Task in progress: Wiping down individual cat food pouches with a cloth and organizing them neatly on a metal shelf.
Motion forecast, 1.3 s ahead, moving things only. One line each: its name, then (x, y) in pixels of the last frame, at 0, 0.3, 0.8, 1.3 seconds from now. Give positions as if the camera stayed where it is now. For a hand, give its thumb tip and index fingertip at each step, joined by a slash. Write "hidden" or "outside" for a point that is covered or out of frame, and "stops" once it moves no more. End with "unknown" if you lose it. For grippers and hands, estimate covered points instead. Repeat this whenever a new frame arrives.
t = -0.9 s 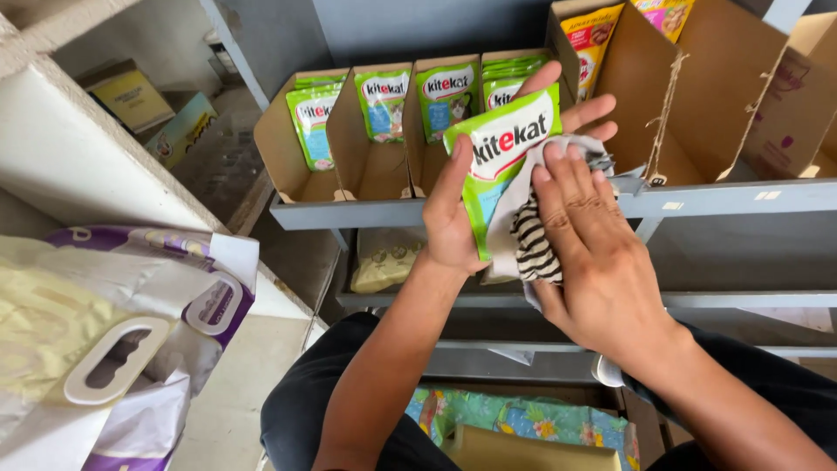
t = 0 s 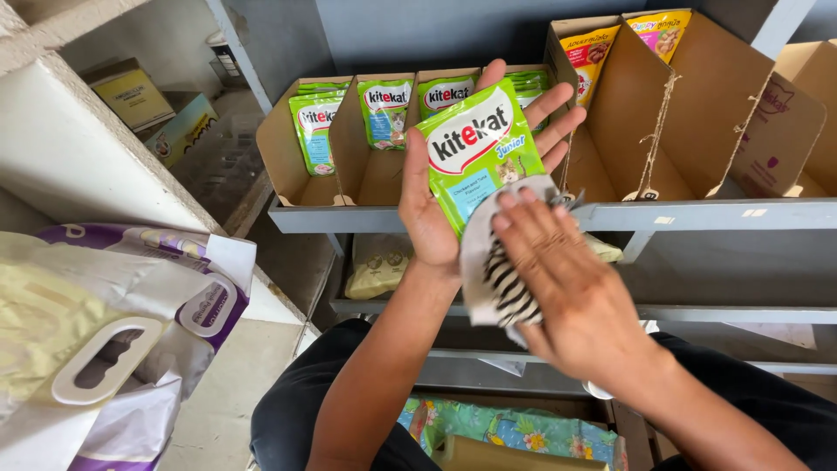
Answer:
green Kitekat cat food pouch: (487, 160) (496, 168) (501, 169) (509, 170)
black and white striped cloth: (513, 259) (507, 264) (525, 237) (522, 244)
left hand: (422, 131)/(504, 63) (449, 140)/(519, 74) (466, 140)/(532, 75) (486, 148)/(542, 74)
right hand: (517, 310)/(505, 210) (511, 317)/(499, 220) (521, 293)/(506, 199) (519, 294)/(493, 214)

